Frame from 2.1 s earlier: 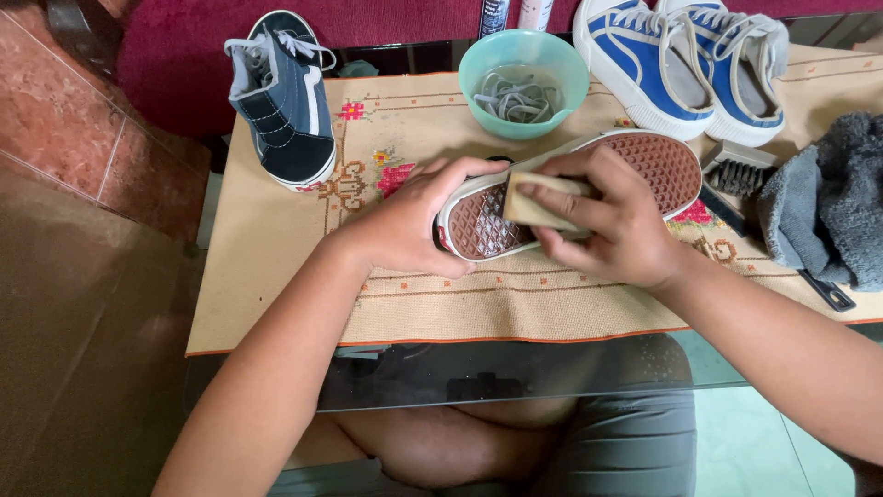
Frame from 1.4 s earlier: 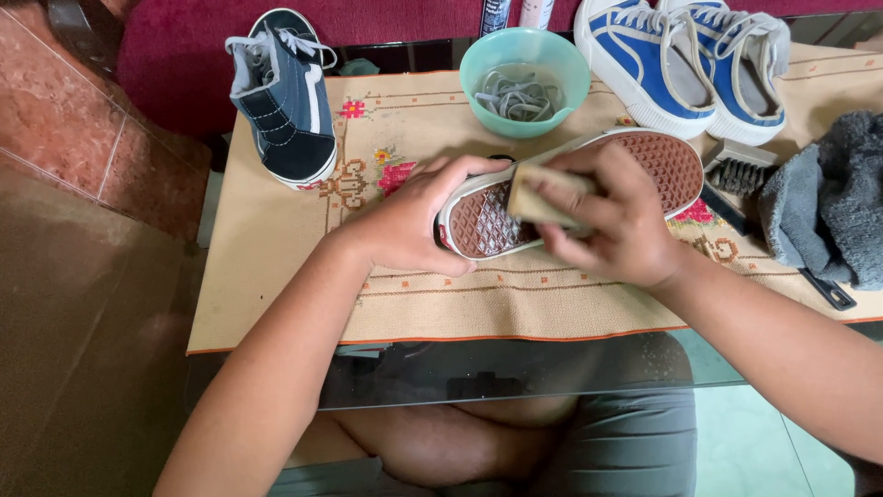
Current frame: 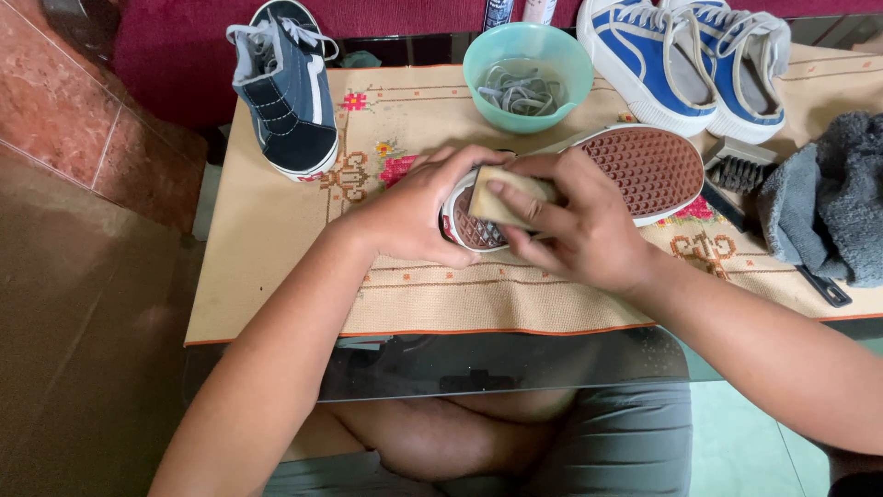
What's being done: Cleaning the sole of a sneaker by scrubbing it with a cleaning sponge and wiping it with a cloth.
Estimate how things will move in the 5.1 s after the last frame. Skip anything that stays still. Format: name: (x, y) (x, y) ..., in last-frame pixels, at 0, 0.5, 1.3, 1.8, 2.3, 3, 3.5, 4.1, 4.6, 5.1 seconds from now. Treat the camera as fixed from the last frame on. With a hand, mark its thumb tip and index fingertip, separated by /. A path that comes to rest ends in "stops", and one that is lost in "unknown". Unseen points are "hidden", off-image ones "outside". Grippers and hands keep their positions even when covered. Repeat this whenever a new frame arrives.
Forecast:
wooden scrub brush with white bristles: (512, 200) (501, 210) (498, 237) (497, 236) (505, 204) (492, 235) (500, 216) (500, 236) (518, 214) (507, 215)
right hand: (502, 235)/(490, 199) (492, 244)/(482, 213) (494, 249)/(480, 224) (492, 252)/(482, 223) (497, 232)/(488, 198) (488, 245)/(477, 217) (498, 232)/(489, 200) (501, 248)/(488, 218) (507, 243)/(497, 214) (502, 245)/(490, 216)

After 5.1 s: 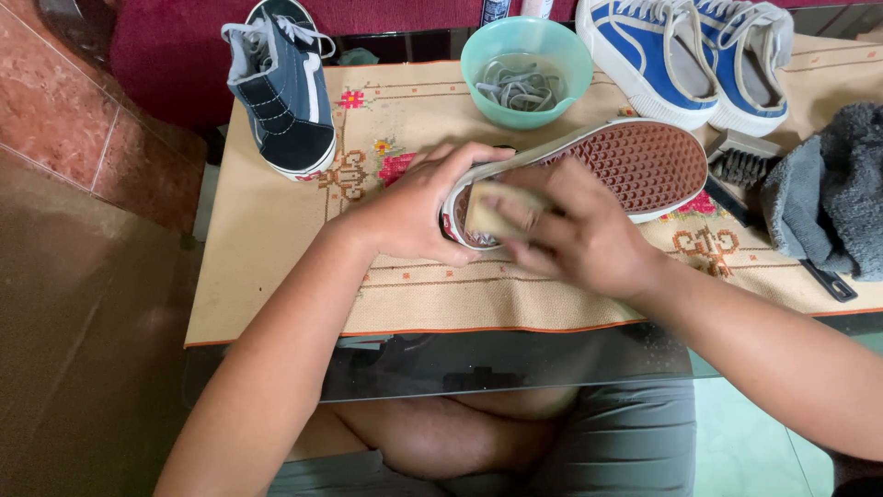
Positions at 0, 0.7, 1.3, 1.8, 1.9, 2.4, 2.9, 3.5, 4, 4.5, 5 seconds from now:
wooden scrub brush with white bristles: (506, 211) (496, 205) (486, 234) (504, 193) (491, 235) (505, 212) (503, 191) (503, 208) (515, 192) (505, 221) (498, 234)
right hand: (501, 242)/(489, 213) (489, 229)/(479, 194) (486, 245)/(474, 214) (498, 227)/(485, 189) (492, 245)/(476, 215) (504, 240)/(488, 204) (499, 232)/(486, 198) (498, 237)/(482, 206) (507, 228)/(481, 199) (498, 242)/(479, 229) (494, 252)/(476, 237)

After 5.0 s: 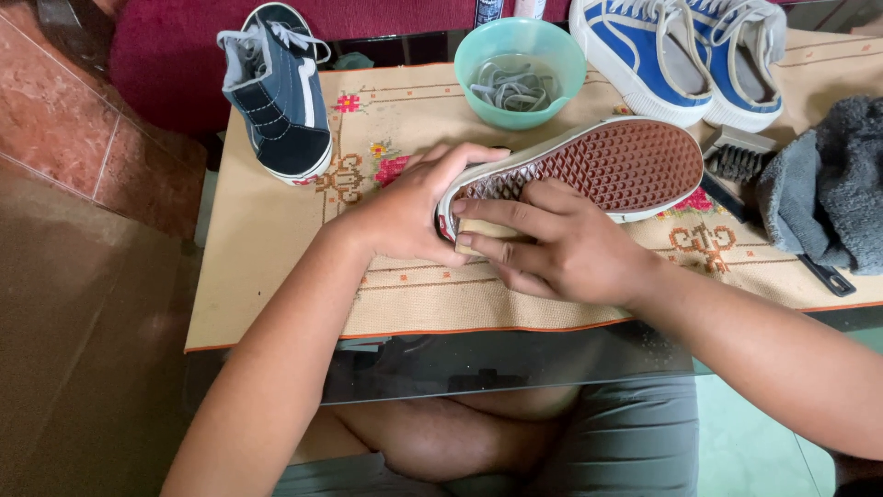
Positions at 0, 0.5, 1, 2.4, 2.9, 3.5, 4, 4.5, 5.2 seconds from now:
wooden scrub brush with white bristles: (494, 235) (505, 208) (509, 176) (522, 238) (534, 181) (537, 172) (518, 226) (535, 181) (530, 184)
right hand: (490, 252)/(472, 238) (498, 233)/(480, 212) (496, 214)/(478, 188) (524, 255)/(499, 241) (527, 208)/(510, 186) (526, 211)/(504, 186) (517, 242)/(496, 225) (529, 221)/(508, 197) (518, 222)/(501, 198)

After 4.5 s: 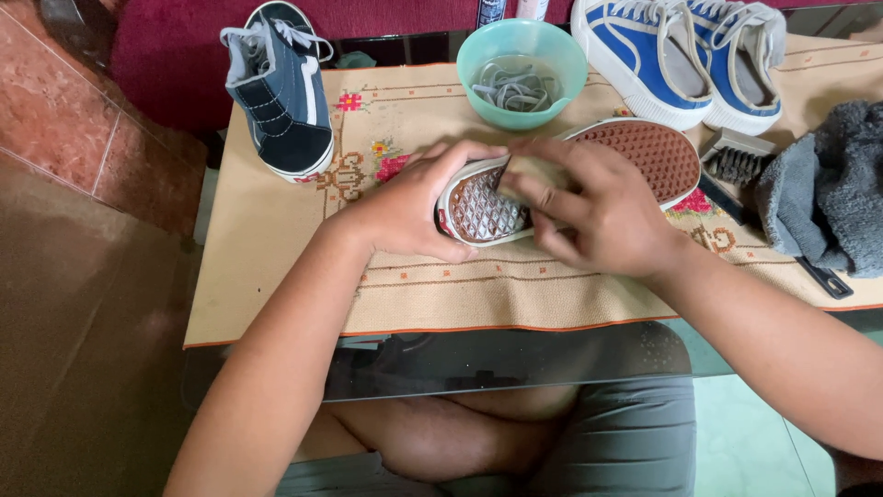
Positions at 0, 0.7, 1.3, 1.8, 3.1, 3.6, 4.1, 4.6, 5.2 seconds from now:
wooden scrub brush with white bristles: (535, 178) (530, 181) (515, 198) (514, 180) (487, 234) (508, 232) (524, 205) (530, 194) (536, 187)
right hand: (530, 219)/(509, 195) (519, 220)/(501, 195) (507, 228)/(488, 203) (503, 223)/(480, 193) (487, 255)/(465, 245) (507, 243)/(488, 234) (520, 237)/(491, 225) (526, 233)/(502, 222) (532, 225)/(500, 209)

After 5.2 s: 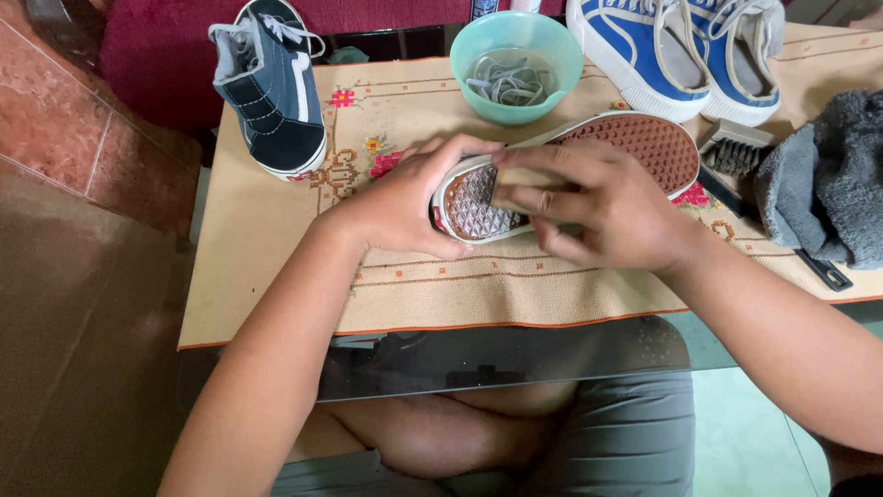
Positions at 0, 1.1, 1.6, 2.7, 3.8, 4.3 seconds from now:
wooden scrub brush with white bristles: (530, 185) (512, 227) (517, 221) (513, 217) (662, 46) (634, 92)
right hand: (527, 223)/(494, 207) (519, 252)/(481, 240) (523, 244)/(484, 231) (515, 242)/(486, 227) (680, 56)/(655, 42) (676, 63)/(660, 67)

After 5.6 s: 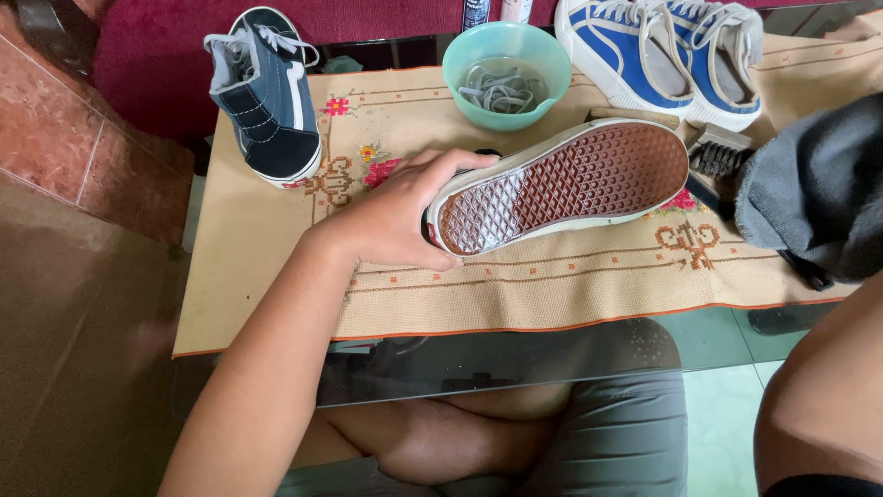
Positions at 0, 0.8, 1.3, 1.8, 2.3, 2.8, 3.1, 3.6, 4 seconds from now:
gray fluffy towel: hidden hidden (707, 310) (679, 254) (618, 286) (628, 290) stops

